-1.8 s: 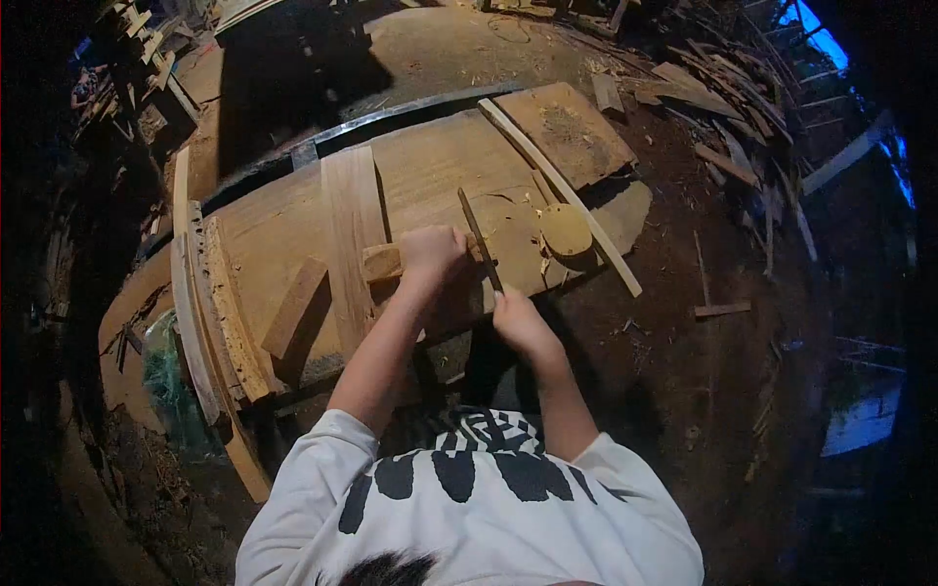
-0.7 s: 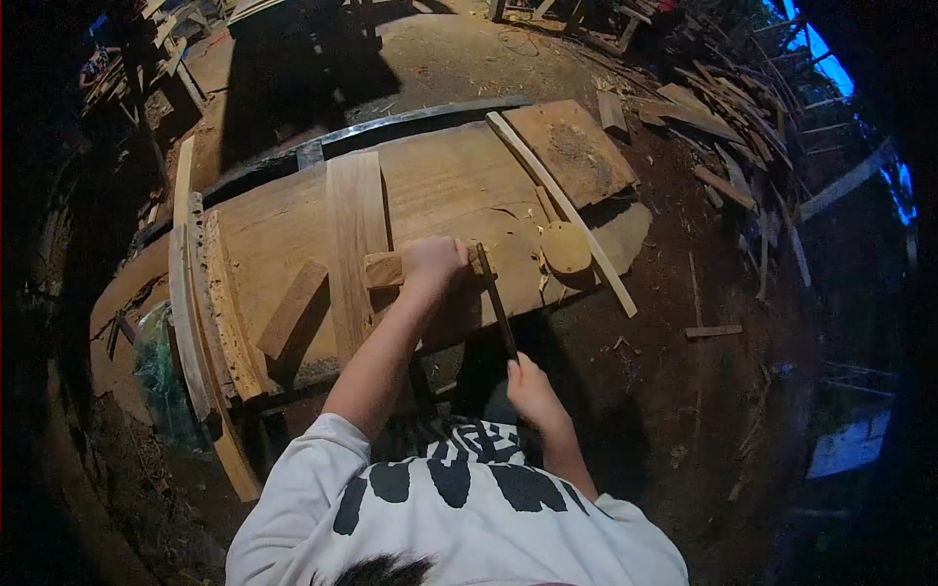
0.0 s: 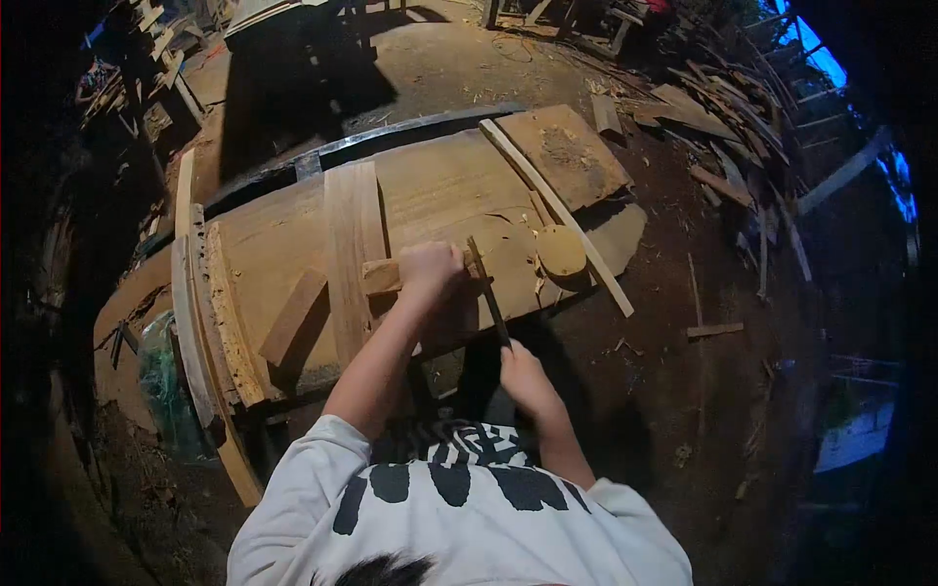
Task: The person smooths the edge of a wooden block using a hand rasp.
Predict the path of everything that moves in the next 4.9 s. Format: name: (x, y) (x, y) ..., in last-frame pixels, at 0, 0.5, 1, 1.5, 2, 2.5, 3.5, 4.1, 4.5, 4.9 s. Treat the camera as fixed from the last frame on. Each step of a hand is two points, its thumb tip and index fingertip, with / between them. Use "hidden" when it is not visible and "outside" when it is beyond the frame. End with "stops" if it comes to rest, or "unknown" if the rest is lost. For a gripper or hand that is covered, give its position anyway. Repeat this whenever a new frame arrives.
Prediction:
long metal hand rasp: (488, 292) (497, 310) (485, 284) (474, 255) (479, 273) (490, 309) (474, 251) (477, 255) (492, 298) (485, 276)
right hand: (507, 348)/(505, 345) (515, 366)/(513, 362) (502, 342)/(502, 339) (490, 310)/(489, 306) (496, 329)/(494, 328) (505, 366)/(505, 361) (488, 303)/(486, 305) (493, 306)/(493, 310) (509, 357)/(507, 355) (502, 332)/(501, 331)

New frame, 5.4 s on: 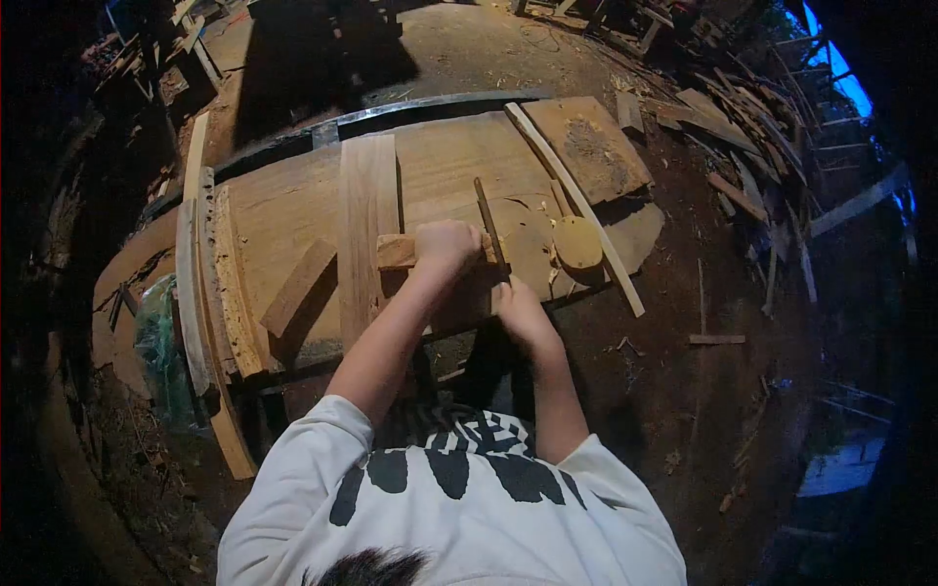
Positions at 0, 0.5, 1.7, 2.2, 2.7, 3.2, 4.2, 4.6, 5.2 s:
long metal hand rasp: (491, 230) (498, 255) (515, 258) (505, 285) (498, 252) (495, 245) (507, 283) (496, 241) (495, 240)
short rectangular wooden block: (437, 251) (436, 250) (454, 259) (437, 248) stops
left hand: (473, 229)/(459, 241) (474, 231)/(460, 241) (494, 248)/(479, 259) (470, 226)/(460, 237) stops
right hand: (502, 284)/(501, 284) (514, 313)/(510, 312) (516, 314)/(515, 323) (514, 347)/(513, 348) (506, 308)/(507, 310) (508, 302)/(506, 306) (521, 344)/(518, 347) (508, 296)/(507, 297) (506, 294)/(503, 298)

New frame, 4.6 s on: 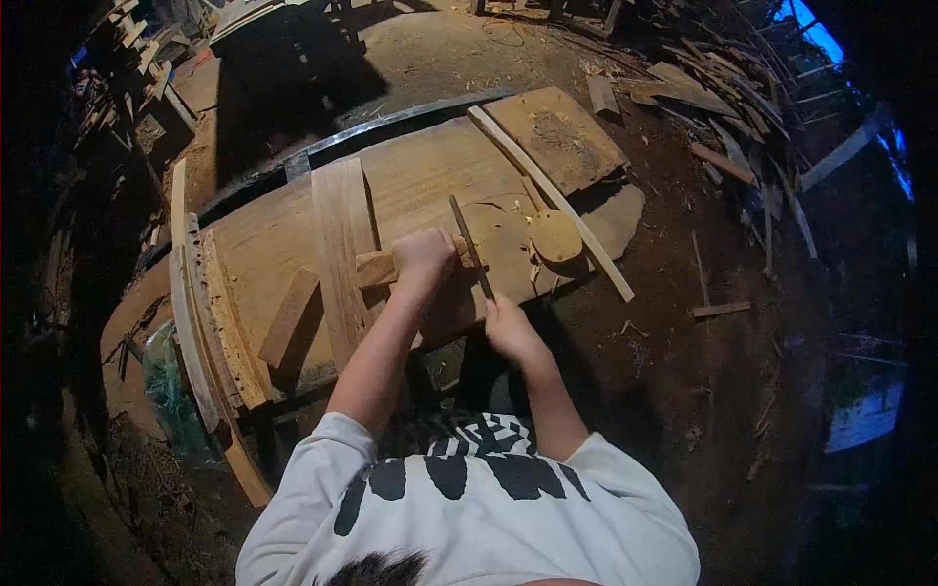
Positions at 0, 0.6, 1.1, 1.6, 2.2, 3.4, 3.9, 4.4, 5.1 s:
long metal hand rasp: (471, 248) (469, 247) (471, 248) (487, 291) (486, 292) (476, 262) (462, 230) (479, 269) (477, 264)
right hand: (489, 300)/(489, 301) (487, 299)/(486, 302) (491, 299)/(491, 300) (508, 348)/(505, 350) (504, 351)/(503, 352) (495, 316)/(494, 318) (479, 283)/(481, 287) (501, 324)/(500, 328) (494, 318)/(496, 319)

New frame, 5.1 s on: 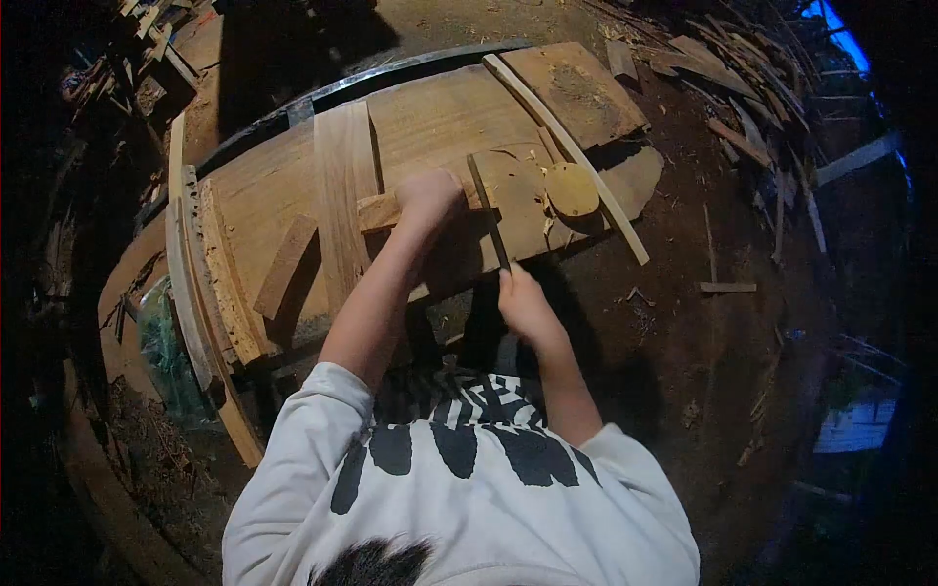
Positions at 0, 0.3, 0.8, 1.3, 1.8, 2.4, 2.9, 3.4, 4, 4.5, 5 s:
long metal hand rasp: (488, 212) (489, 211) (475, 181) (488, 219) (498, 249) (498, 251) (487, 213) (475, 183) (477, 184) (485, 207) (493, 241)
right hand: (504, 270)/(505, 272) (506, 266)/(504, 267) (485, 229)/(487, 234) (503, 278)/(503, 282) (512, 313)/(510, 319) (514, 314)/(513, 315) (501, 272)/(502, 280) (491, 235)/(491, 240) (493, 236)/(491, 242) (502, 264)/(502, 267) (505, 307)/(505, 305)

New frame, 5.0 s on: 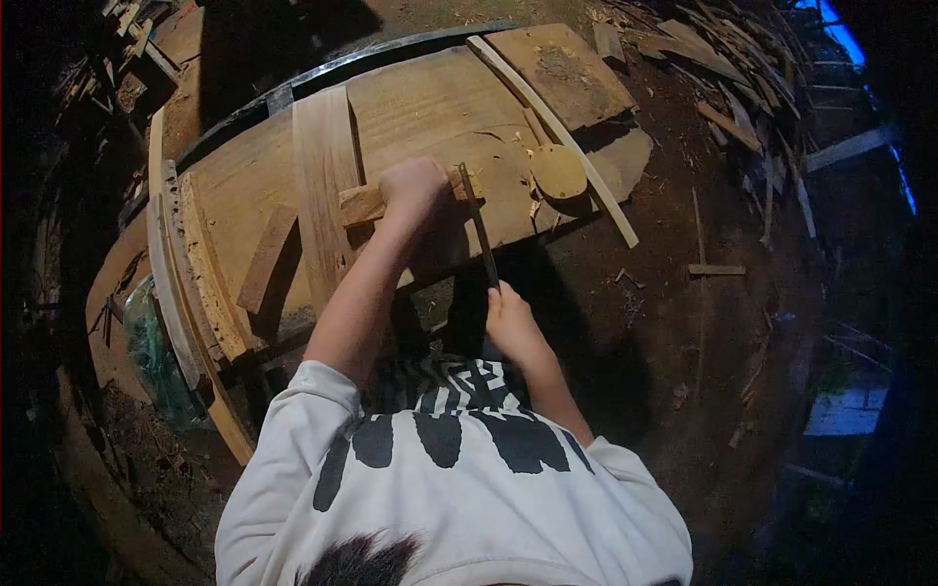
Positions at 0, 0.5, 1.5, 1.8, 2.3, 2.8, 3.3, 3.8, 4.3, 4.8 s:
long metal hand rasp: (478, 226) (481, 226) (463, 174) (483, 229) (471, 201) (464, 171) (468, 186) (485, 229) (482, 223) (471, 191)
right hand: (492, 292)/(492, 291) (500, 289)/(498, 288) (477, 228)/(477, 231) (500, 293)/(501, 296) (487, 265)/(490, 267) (476, 228)/(479, 231) (485, 244)/(487, 252) (504, 291)/(504, 294) (501, 287)/(500, 286) (488, 249)/(487, 251)

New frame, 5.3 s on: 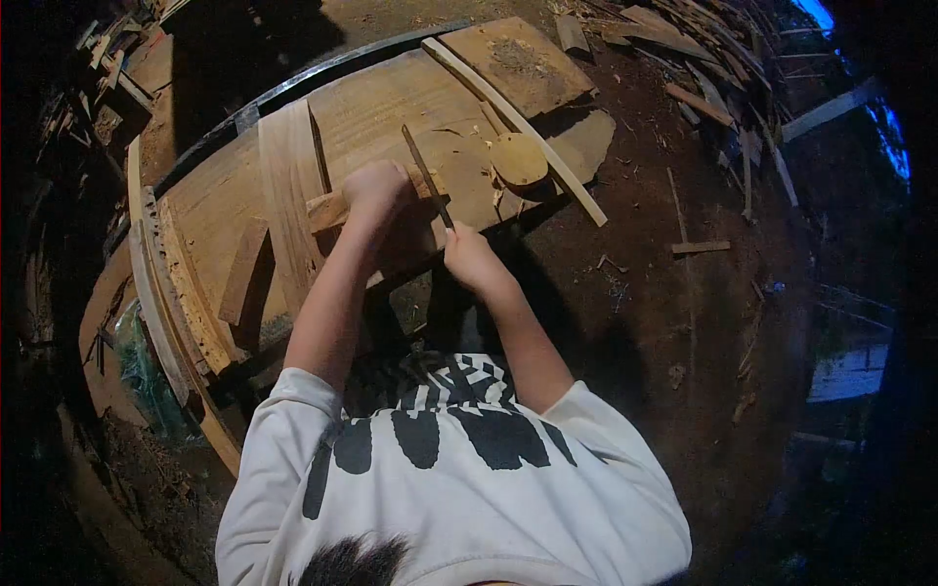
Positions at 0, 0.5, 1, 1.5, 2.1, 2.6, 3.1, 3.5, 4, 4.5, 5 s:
long metal hand rasp: (427, 177) (431, 185) (448, 221) (448, 221) (447, 222) (434, 196) (422, 171) (430, 187) (443, 210) (444, 227) (443, 214)
right hand: (449, 233)/(451, 239) (452, 238)/(455, 243) (474, 284)/(473, 287) (471, 279)/(470, 280) (468, 280)/(467, 281) (454, 256)/(455, 258) (442, 224)/(443, 230) (450, 243)/(451, 246) (466, 268)/(466, 271) (466, 288)/(467, 286) (465, 274)/(466, 278)

